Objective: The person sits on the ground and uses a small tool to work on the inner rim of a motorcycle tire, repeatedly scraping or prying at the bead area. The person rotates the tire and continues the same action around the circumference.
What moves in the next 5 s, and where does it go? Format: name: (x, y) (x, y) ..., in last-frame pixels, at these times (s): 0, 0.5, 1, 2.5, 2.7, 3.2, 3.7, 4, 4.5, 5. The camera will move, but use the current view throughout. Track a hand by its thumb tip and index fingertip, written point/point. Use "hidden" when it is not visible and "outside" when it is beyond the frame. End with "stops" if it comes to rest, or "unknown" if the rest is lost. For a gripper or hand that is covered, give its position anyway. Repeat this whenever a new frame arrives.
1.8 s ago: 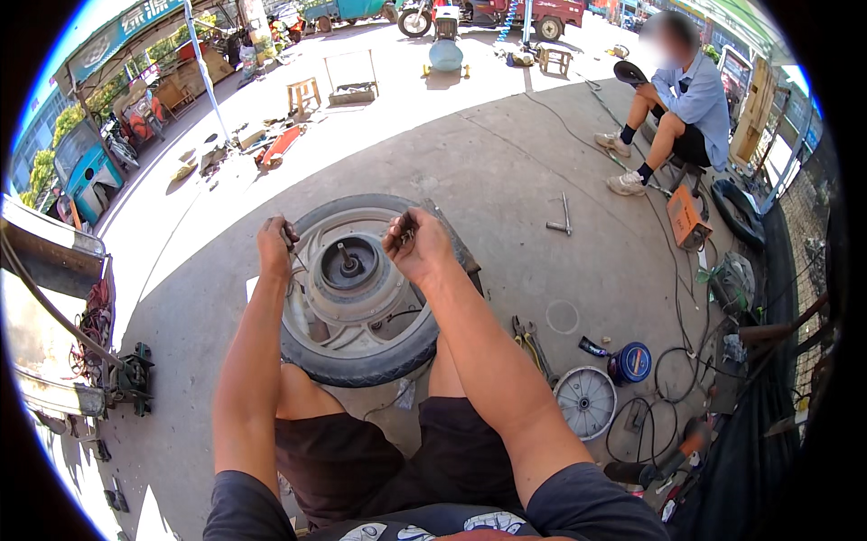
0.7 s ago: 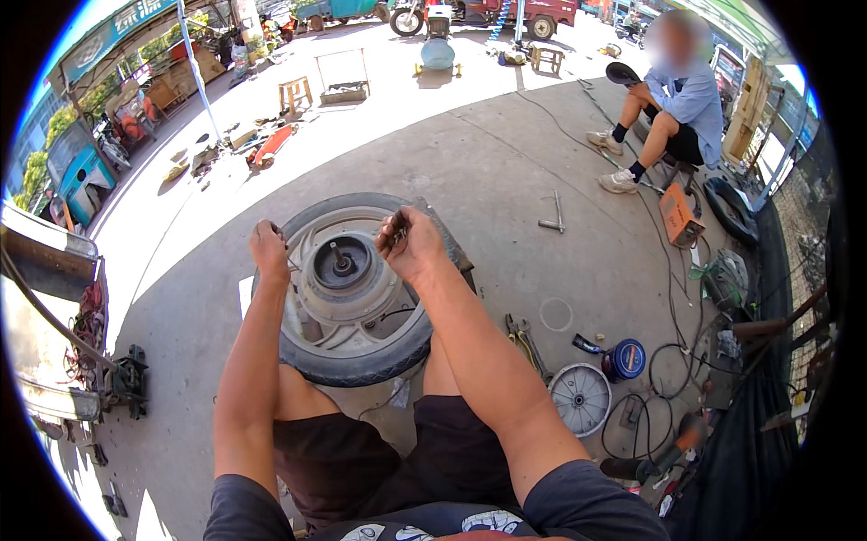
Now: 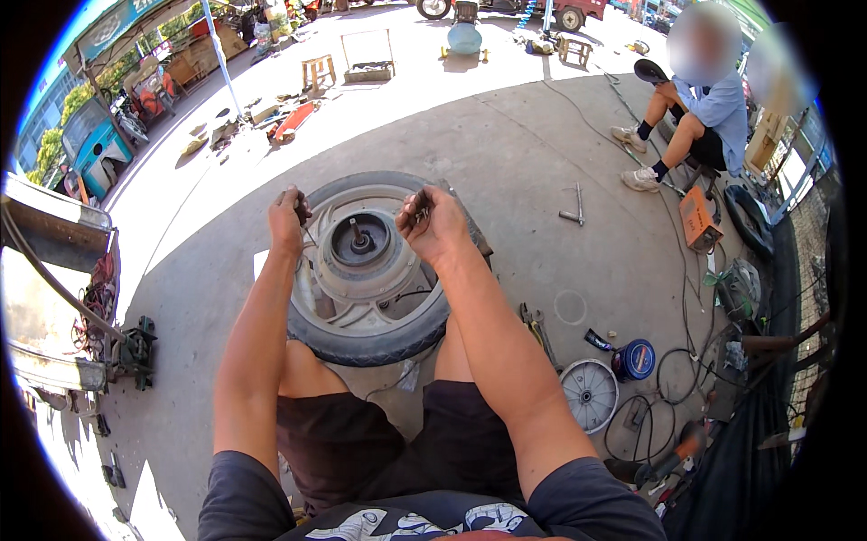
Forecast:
small screwdriver with pale handle: (302, 222) (306, 219) (303, 215) (297, 224) (292, 221) (375, 227) (372, 225) (376, 228) (363, 219) (346, 211)
handful of dark screws and small metal parts: (417, 208) (423, 206) (425, 204) (404, 213) (403, 213) (395, 216) (393, 215) (392, 216) (389, 220) (379, 227)
left hand: (291, 187)/(301, 201) (295, 188)/(300, 202) (301, 186)/(298, 204) (289, 190)/(293, 207) (282, 182)/(288, 201) (388, 230)/(386, 219) (385, 228)/(384, 219) (384, 227)/(384, 220) (373, 212)/(368, 210) (365, 196)/(363, 203)
right hand: (425, 188)/(420, 197) (430, 186)/(425, 195) (431, 187)/(427, 196) (414, 188)/(411, 198) (411, 188)/(408, 198) (406, 186)/(381, 198) (400, 184)/(383, 199) (395, 186)/(382, 202) (393, 191)/(380, 202) (377, 192)/(374, 208)

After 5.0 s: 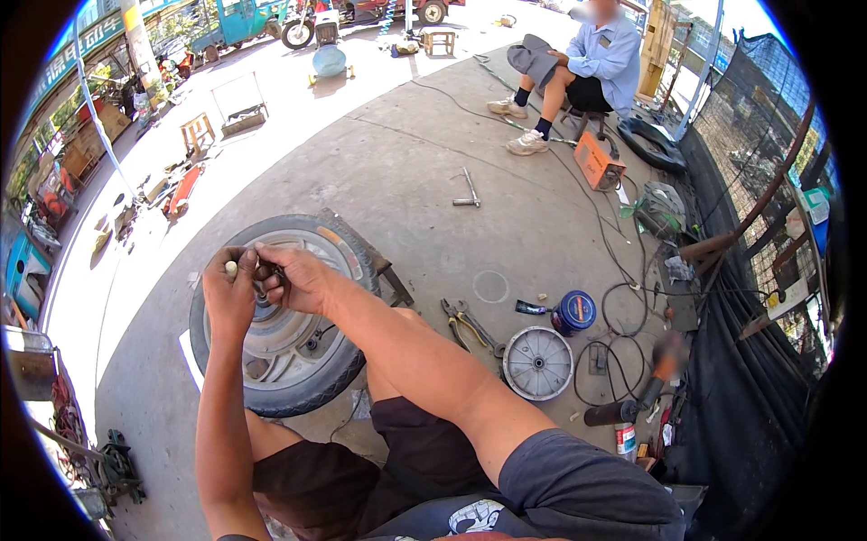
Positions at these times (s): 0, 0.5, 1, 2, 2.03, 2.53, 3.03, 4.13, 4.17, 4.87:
small screwdriver with pale handle: (236, 270) (227, 271) (189, 282) (228, 269) (227, 269) (227, 271) (230, 270) (221, 261) stops
handful of dark screws and small metal parts: (271, 276) (268, 278) (293, 258) (294, 253) (293, 253) (293, 256) stops
left hand: (248, 251)/(249, 258) (237, 248)/(240, 255) (199, 255)/(204, 252) (239, 276)/(237, 273) (239, 276)/(237, 273) (235, 278)/(232, 275) (237, 280)/(234, 274) (203, 219)/(210, 239) (203, 219)/(210, 239) (209, 219)/(219, 238)
right hand: (260, 243)/(261, 260) (260, 243)/(263, 264) (279, 233)/(282, 245) (282, 231)/(285, 240) (281, 231)/(285, 240) (281, 231)/(282, 242) stops

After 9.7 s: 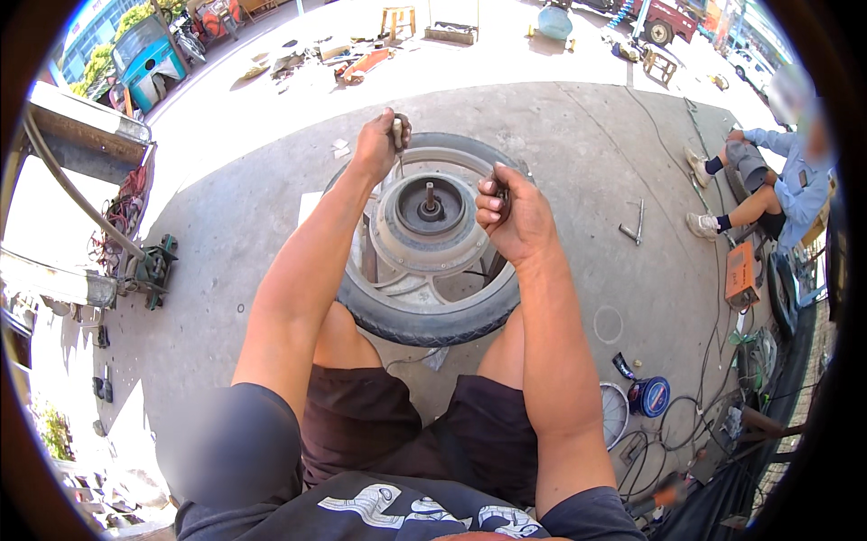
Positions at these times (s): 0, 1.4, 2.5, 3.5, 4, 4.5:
handful of dark screws and small metal parts: (503, 200) (505, 200) hidden (494, 198) (488, 199) (485, 196)

